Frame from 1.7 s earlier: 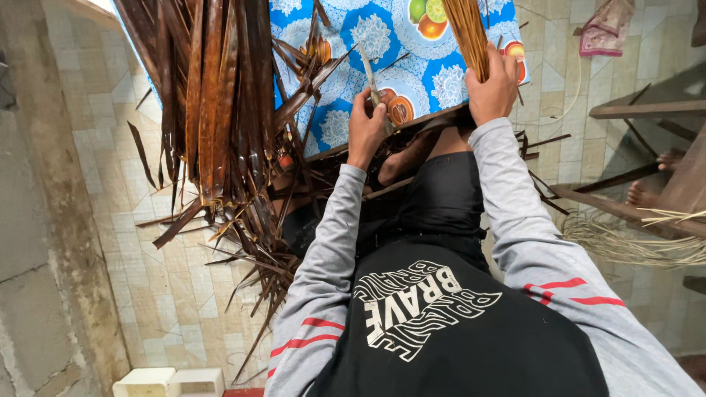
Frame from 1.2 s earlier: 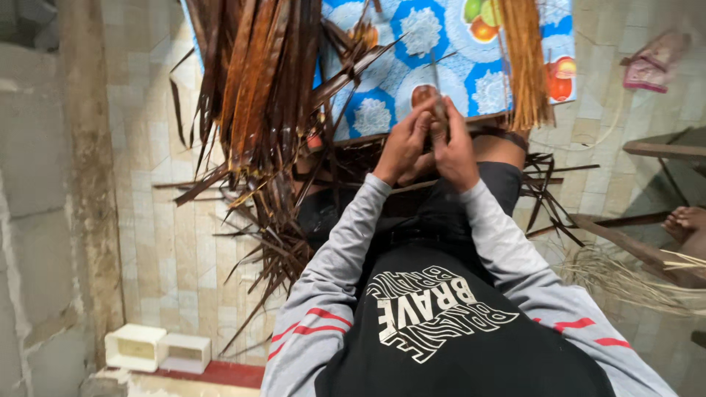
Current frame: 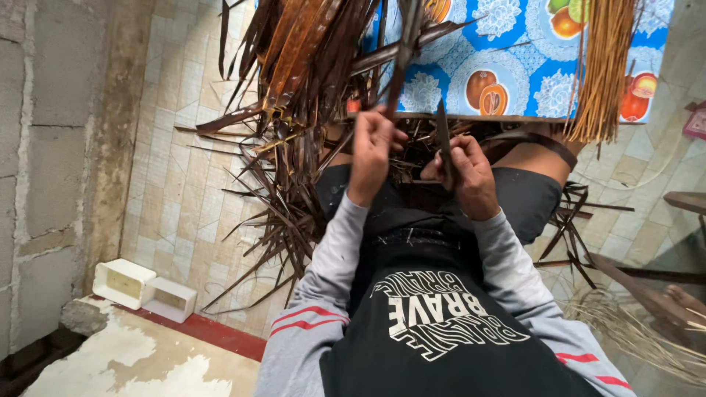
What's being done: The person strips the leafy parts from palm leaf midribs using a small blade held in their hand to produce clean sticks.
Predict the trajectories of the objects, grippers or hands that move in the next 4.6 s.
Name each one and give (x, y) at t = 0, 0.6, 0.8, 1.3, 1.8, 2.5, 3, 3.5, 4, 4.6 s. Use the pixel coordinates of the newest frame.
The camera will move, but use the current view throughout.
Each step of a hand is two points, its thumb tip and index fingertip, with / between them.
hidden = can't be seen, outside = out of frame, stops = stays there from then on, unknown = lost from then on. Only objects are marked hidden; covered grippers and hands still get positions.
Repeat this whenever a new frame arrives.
small knife: (443, 141) (429, 182) (422, 170) (423, 176) (423, 190) (424, 206) (432, 171) (457, 178) (439, 191) (419, 215)
brown palm leaflet with midrib: (404, 55) (451, 92) (450, 99) (434, 119) (437, 136) (439, 148) (434, 133) (464, 147) (454, 151) (424, 148)
left hand: (387, 117)/(385, 116) (417, 185)/(409, 169) (418, 184)/(408, 168) (421, 181)/(417, 172) (416, 181)/(418, 182) (412, 189)/(417, 195) (407, 193)/(408, 209) (414, 210)/(417, 222) (410, 209)/(412, 229) (397, 201)/(391, 218)
right hand: (455, 147)/(446, 139) (428, 185)/(424, 170) (425, 181)/(422, 169) (427, 187)/(419, 173) (427, 191)/(420, 175) (426, 207)/(411, 188) (436, 188)/(427, 163) (455, 182)/(445, 166) (437, 193)/(421, 186) (419, 217)/(403, 191)

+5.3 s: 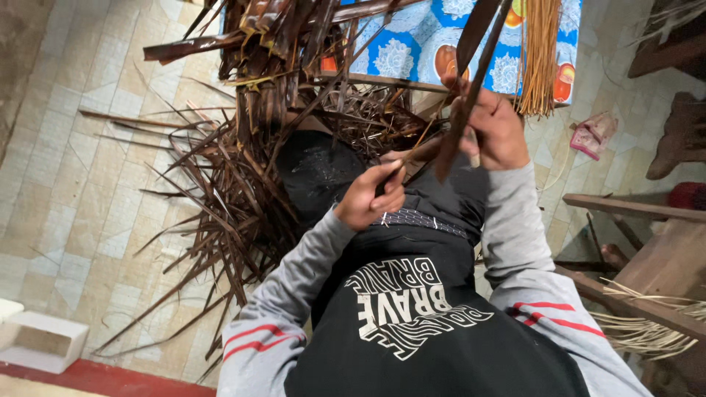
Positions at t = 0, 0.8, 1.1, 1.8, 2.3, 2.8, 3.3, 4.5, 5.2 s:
small knife: (463, 105) (436, 137) (417, 131) (421, 143) (430, 115) (440, 93) (430, 81) (469, 52) (477, 32)
brown palm leaflet with midrib: (463, 77) (431, 80) (430, 80) (422, 75) (427, 67) (440, 69) (436, 70) (427, 65) (417, 68)
left hand: (396, 160)/(386, 185) (415, 148)/(427, 149) (412, 148)/(419, 154) (398, 144)/(405, 132) (377, 160)/(381, 147) (382, 151)/(383, 135) (381, 150)/(387, 138) (351, 151)/(355, 147) (336, 143)/(340, 141)
right hand: (459, 110)/(455, 106) (427, 136)/(428, 140) (421, 142)/(417, 140) (416, 121)/(407, 98) (420, 111)/(416, 78) (438, 95)/(425, 65) (437, 93)/(421, 67) (464, 58)/(465, 20) (467, 49)/(481, 6)

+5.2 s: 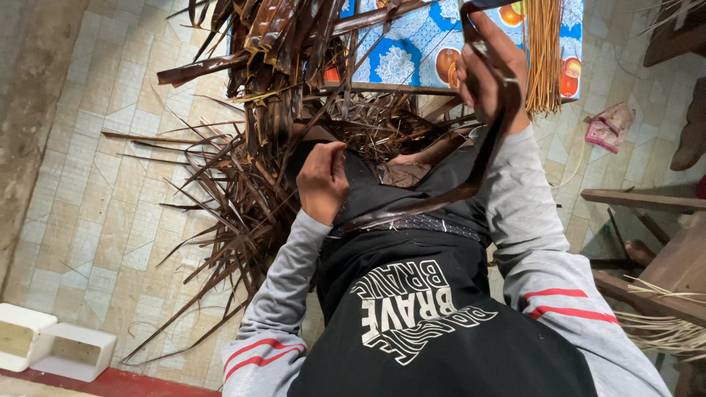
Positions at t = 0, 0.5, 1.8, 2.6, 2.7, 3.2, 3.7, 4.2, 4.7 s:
small knife: (471, 33) (474, 26) (478, 72) (417, 146) (422, 135) (421, 138) (414, 146) (449, 131) (478, 115)
brown palm leaflet with midrib: (414, 72) (401, 65) (448, 77) (459, 77) (458, 78) (473, 93) (462, 95) (472, 94) (470, 98)
left hand: (339, 150)/(343, 147) (329, 142)/(331, 134) (383, 158)/(387, 153) (406, 154)/(404, 147) (408, 160)/(404, 153) (406, 156)/(414, 152) (402, 160)/(406, 151) (390, 172)/(396, 160) (390, 174)/(394, 173)
right hand: (463, 50)/(473, 8) (469, 49)/outside (481, 75)/(468, 42) (425, 156)/(416, 121) (433, 149)/(423, 117) (432, 156)/(418, 128) (423, 157)/(409, 134) (453, 128)/(435, 103) (479, 112)/(461, 86)

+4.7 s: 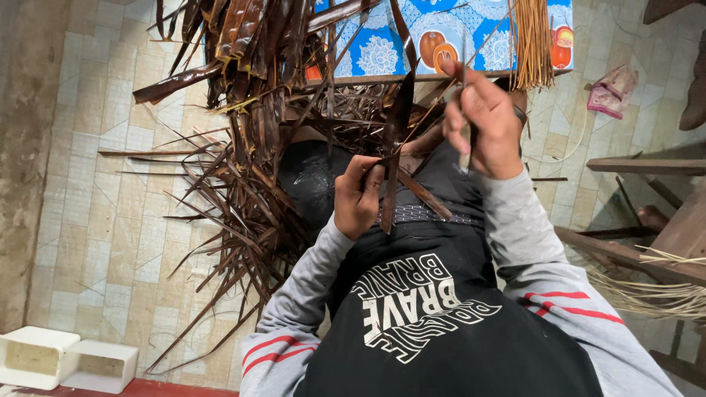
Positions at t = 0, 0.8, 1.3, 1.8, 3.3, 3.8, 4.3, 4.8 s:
small knife: (461, 99) (454, 104) (440, 79) (436, 96) (465, 88) (469, 85) (446, 98) (418, 101)
brown palm leaflet with midrib: (452, 83) (449, 78) (444, 63) (448, 64) (440, 79) stops
left hand: (378, 168)/(382, 167) (370, 166)/(370, 172) (405, 125)/(411, 98) (405, 120)/(408, 117) (375, 154)/(377, 150) (372, 154)/(370, 150) (364, 159)/(366, 156) (388, 126)/(396, 117)
right hand: (461, 97)/(441, 70) (452, 94)/(430, 78) (439, 84)/(422, 70) (432, 96)/(418, 78) (461, 73)/(445, 45) (463, 67)/(449, 50) (442, 94)/(422, 73) (426, 106)/(410, 88)

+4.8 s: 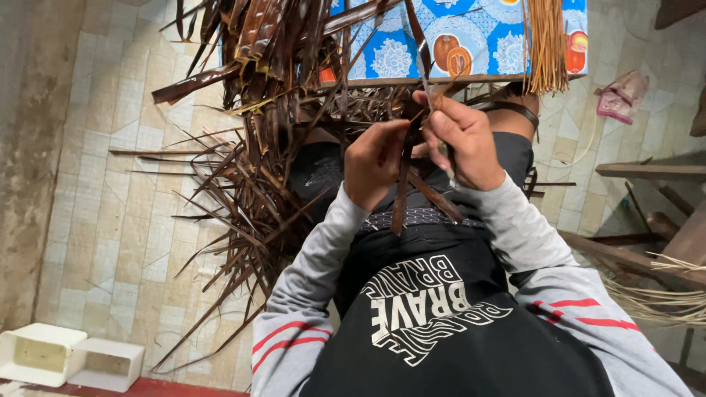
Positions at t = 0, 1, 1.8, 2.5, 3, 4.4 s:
small knife: (431, 105) (408, 129) (423, 109) (464, 95) (481, 81) (431, 112)
brown palm leaflet with midrib: (452, 82) (454, 88) (455, 79) (467, 72) (473, 76) (445, 80)
left hand: (402, 130)/(410, 120) (390, 146)/(394, 141) (376, 151)/(381, 147) (397, 140)/(409, 126) (393, 150)/(400, 144) (379, 155)/(391, 158)
right hand: (440, 110)/(423, 91) (417, 137)/(404, 125) (425, 121)/(408, 103) (461, 88)/(447, 63) (479, 85)/(459, 66) (435, 112)/(423, 106)

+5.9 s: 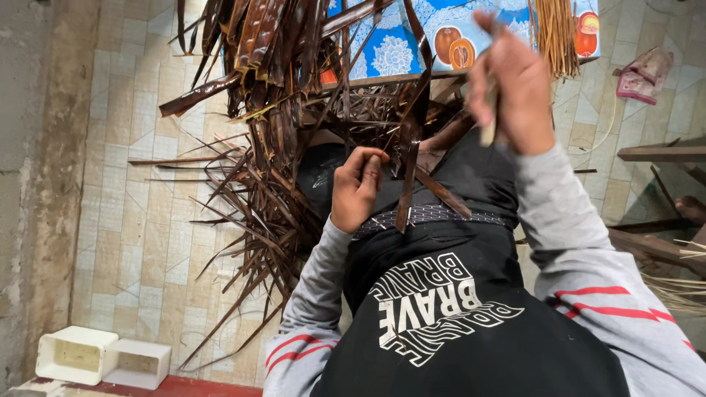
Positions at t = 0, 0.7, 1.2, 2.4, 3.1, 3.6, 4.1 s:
small knife: (492, 72) (402, 154) (430, 130) (427, 109) (415, 104) (406, 103) (383, 132)
brown palm leaflet with midrib: (450, 77) (450, 89) (453, 86) (413, 106) (425, 80) (419, 87) (399, 100)
left hand: (376, 156)/(388, 159) (384, 155)/(394, 158) (388, 154)/(398, 155) (386, 151)/(401, 154) (397, 140)/(404, 136) (398, 145)/(404, 140) (385, 146)/(394, 141)
right hand: (489, 55)/(461, 47) (410, 158)/(393, 135) (433, 126)/(418, 120) (430, 117)/(416, 105) (426, 124)/(432, 61) (416, 129)/(427, 52) (406, 137)/(393, 89)

